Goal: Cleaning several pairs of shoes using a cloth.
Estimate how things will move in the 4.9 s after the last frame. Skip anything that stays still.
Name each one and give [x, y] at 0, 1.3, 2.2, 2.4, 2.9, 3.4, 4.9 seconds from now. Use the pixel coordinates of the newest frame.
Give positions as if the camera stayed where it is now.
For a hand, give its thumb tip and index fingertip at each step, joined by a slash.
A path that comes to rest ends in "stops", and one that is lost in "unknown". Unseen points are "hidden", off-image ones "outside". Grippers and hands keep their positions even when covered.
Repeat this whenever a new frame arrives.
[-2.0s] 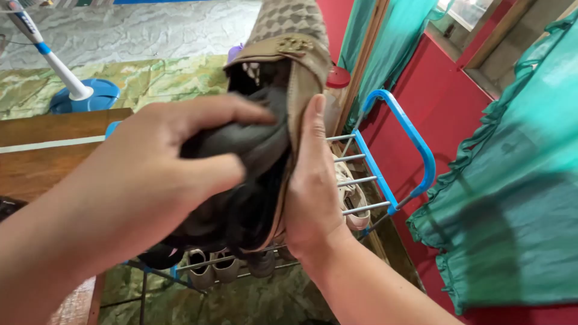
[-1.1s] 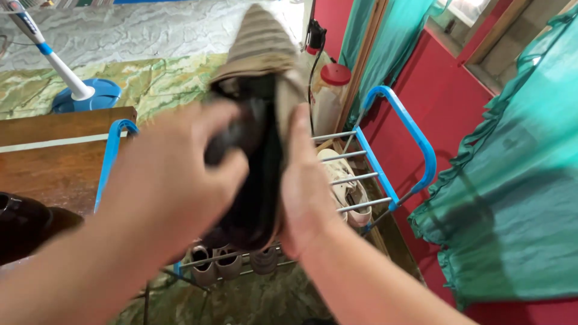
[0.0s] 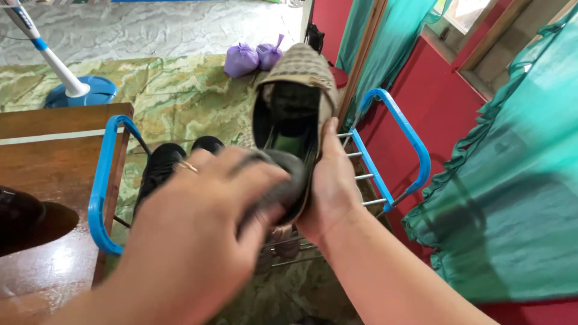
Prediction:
beige patterned mule shoe: [291, 122] [245, 84] [253, 175] [228, 176] [228, 173] [248, 157] [229, 164]
dark grey cloth: [275, 185] [230, 143] [208, 124] [146, 74] [164, 78] [176, 85] [144, 114]
left hand: [272, 186]/[276, 157] [252, 148]/[234, 125] [221, 126]/[198, 114] [165, 68]/[140, 66] [181, 72]/[157, 64] [194, 77]/[178, 85] [147, 83]/[141, 93]
right hand: [332, 120]/[265, 132] [268, 133]/[246, 146] [255, 159]/[242, 184] [238, 166]/[229, 193] [236, 168]/[226, 176] [256, 146]/[249, 182] [228, 184]/[231, 159]

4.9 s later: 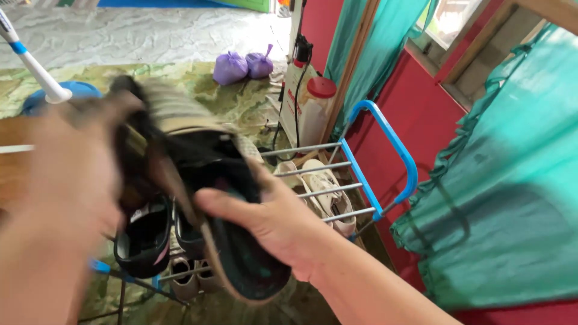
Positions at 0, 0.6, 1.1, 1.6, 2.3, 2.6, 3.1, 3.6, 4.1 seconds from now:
beige patterned mule shoe: [208, 176] [177, 205] [178, 205] [190, 197] [191, 191] [192, 191] [192, 187] [214, 185] [195, 179]
dark grey cloth: [122, 126] [83, 104] [95, 102] [135, 122] [141, 125] [109, 134] [120, 126] [172, 150] [114, 125]
left hand: [124, 96]/[119, 105] [93, 69]/[71, 68] [109, 93]/[75, 86] [139, 119]/[121, 109] [151, 130]/[128, 124] [147, 132]/[132, 129] [129, 127]/[111, 123] [190, 158]/[170, 134] [156, 141]/[143, 120]
right hand: [205, 197]/[211, 171] [172, 233]/[201, 164] [174, 240]/[205, 157] [203, 238]/[205, 143] [216, 221]/[221, 174] [220, 225]/[216, 174] [221, 226]/[220, 162] [210, 216]/[231, 160] [206, 218]/[228, 167]

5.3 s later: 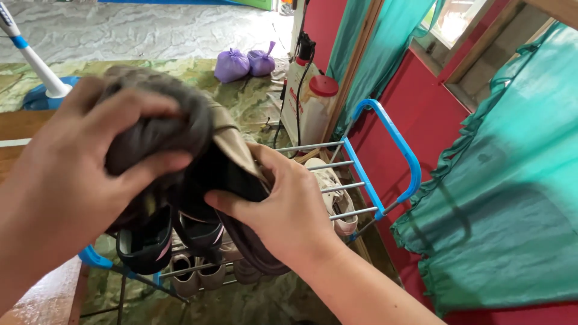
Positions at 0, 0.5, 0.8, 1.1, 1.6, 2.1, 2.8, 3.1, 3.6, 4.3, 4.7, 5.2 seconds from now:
beige patterned mule shoe: [221, 167] [231, 166] [214, 129] [221, 154] [220, 150] [210, 168] [188, 195] [197, 197] [188, 200] [203, 187] [203, 178] [215, 177]
dark grey cloth: [158, 131] [201, 72] [113, 115] [197, 75] [141, 56] [195, 77] [124, 150] [158, 158] [129, 163] [158, 128] [154, 114] [175, 117]
left hand: [184, 157]/[165, 109] [214, 125]/[209, 87] [150, 150]/[128, 110] [191, 125]/[216, 80] [149, 96]/[159, 51] [178, 104]/[191, 72] [136, 169]/[139, 154] [168, 182]/[159, 180] [160, 182]/[169, 167] [156, 166]/[176, 138] [159, 146]/[170, 114] [181, 153]/[197, 123]
right hand: [210, 199]/[227, 153] [204, 187]/[217, 142] [218, 169]/[235, 136] [205, 179]/[223, 138] [218, 186]/[236, 147] [215, 207]/[237, 149] [226, 223]/[239, 207] [227, 224]/[236, 201] [222, 228]/[231, 202] [218, 219]/[246, 200] [215, 211]/[235, 185] [218, 210]/[239, 183]

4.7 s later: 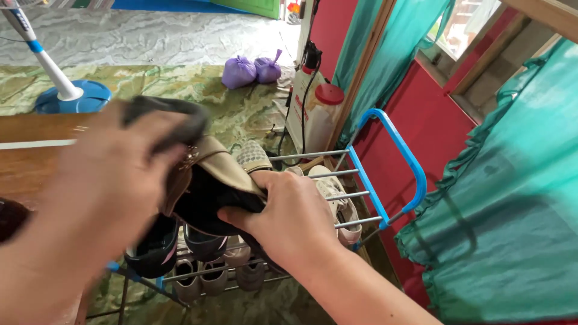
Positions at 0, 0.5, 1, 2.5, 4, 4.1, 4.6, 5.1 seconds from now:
beige patterned mule shoe: [212, 185] [223, 184] [213, 181] [202, 188] [206, 187] [212, 186] [226, 190] [211, 183]
dark grey cloth: [167, 122] [187, 125] [133, 118] [99, 110] [93, 132] [146, 102] [193, 116] [170, 100]
left hand: [171, 152]/[182, 122] [192, 159]/[208, 131] [142, 151]/[155, 114] [123, 141]/[141, 108] [125, 117]/[126, 115] [185, 137]/[187, 117] [221, 165]/[220, 130] [193, 149]/[204, 113]
right hand: [222, 217]/[242, 193] [226, 216]/[247, 190] [221, 215]/[247, 194] [224, 231]/[252, 213] [232, 224]/[259, 205] [232, 220]/[252, 186] [225, 216]/[246, 188] [217, 218]/[235, 196]

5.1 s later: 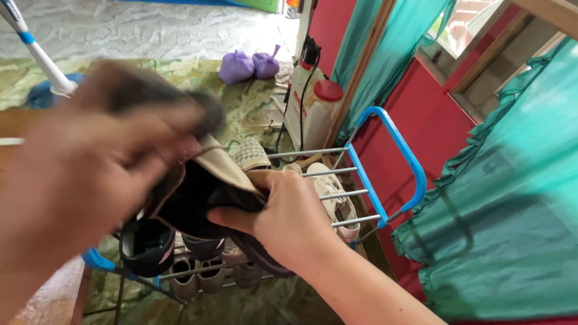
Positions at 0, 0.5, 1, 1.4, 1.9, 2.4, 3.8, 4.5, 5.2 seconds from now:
beige patterned mule shoe: [206, 185] [205, 197] [210, 209] [214, 207] [226, 173] [213, 178] [190, 212] [201, 207] [193, 194]
dark grey cloth: [163, 101] [159, 131] [174, 158] [183, 159] [157, 164] [152, 123] [109, 168] [169, 162] [98, 154]
left hand: [186, 151]/[197, 114] [177, 172]/[188, 132] [183, 194]/[195, 174] [194, 203]/[211, 173] [182, 186]/[179, 160] [179, 134]/[183, 121] [169, 183]/[177, 180] [175, 197]/[191, 178] [120, 169]/[125, 150]
right hand: [212, 220]/[231, 198] [213, 232]/[243, 208] [225, 235]/[240, 208] [218, 233]/[237, 199] [227, 211]/[239, 211] [212, 212]/[230, 205] [234, 233]/[228, 220] [239, 228]/[230, 203] [230, 224]/[228, 195]

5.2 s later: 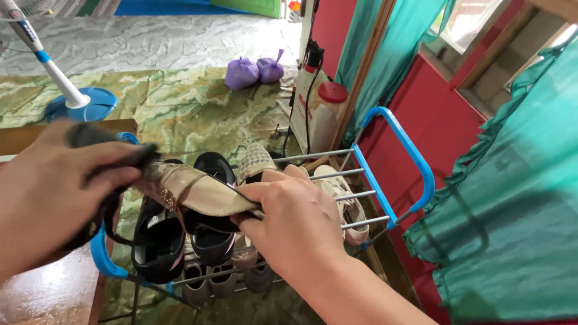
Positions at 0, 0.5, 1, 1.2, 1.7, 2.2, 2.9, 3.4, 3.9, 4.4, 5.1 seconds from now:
beige patterned mule shoe: [201, 194] [205, 178] [203, 172] [205, 177] [233, 176] [198, 143] [143, 162] [220, 202] [204, 198] [191, 206] [192, 209]
dark grey cloth: [108, 155] [86, 150] [86, 137] [126, 112] [197, 151] [219, 172] [215, 158] [209, 154] [174, 136] [153, 165] [106, 138]
left hand: [130, 170]/[134, 151] [109, 136]/[111, 123] [110, 92]/[120, 84] [165, 130]/[166, 110] [229, 190]/[228, 159] [240, 201]/[236, 175] [219, 211]/[232, 197] [209, 187]/[212, 187] [190, 185]/[202, 179] [177, 166]/[172, 158] [128, 121]/[134, 120]
right hand: [238, 224]/[235, 194] [231, 212]/[242, 190] [228, 201]/[237, 187] [217, 206]/[228, 189] [220, 200]/[237, 188] [241, 196]/[246, 189] [232, 202]/[284, 103] [238, 202]/[261, 103] [219, 224]/[269, 103] [219, 238]/[248, 113] [214, 225]/[256, 152]

